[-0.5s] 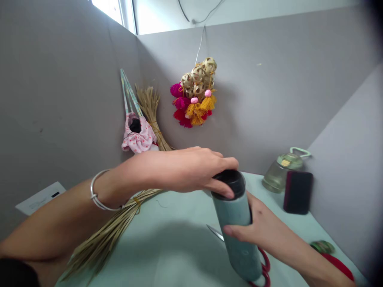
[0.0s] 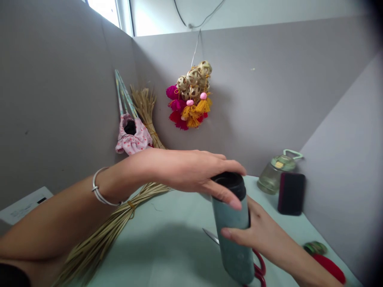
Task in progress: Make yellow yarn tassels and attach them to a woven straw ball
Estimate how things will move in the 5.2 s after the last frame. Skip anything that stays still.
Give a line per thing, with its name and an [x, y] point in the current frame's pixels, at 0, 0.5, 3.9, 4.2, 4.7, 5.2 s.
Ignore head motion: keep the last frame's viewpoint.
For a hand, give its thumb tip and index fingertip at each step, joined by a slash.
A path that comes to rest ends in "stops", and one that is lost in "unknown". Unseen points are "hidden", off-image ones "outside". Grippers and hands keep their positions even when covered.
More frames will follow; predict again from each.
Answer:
light blue thermos: [235, 238] [236, 241] [248, 171] stops
black thermos lid: [229, 186] [228, 193] [256, 154] stops
tied bundle of flat straw strips: [117, 221] [117, 221] [112, 224] [133, 228] [145, 245] [163, 255]
red-handled scissors: [239, 257] [239, 257] [245, 260] [248, 266] stops
left hand: [237, 204]/[249, 181] [241, 210]/[250, 189] [138, 204]/[147, 187] [151, 207]/[159, 195] [163, 223]/[163, 228] [174, 228]/[183, 247]
right hand: [222, 228]/[216, 192] [223, 232]/[216, 193] [251, 271]/[243, 265] [202, 262]/[200, 265] [177, 211]/[177, 215] [171, 217]/[167, 220]

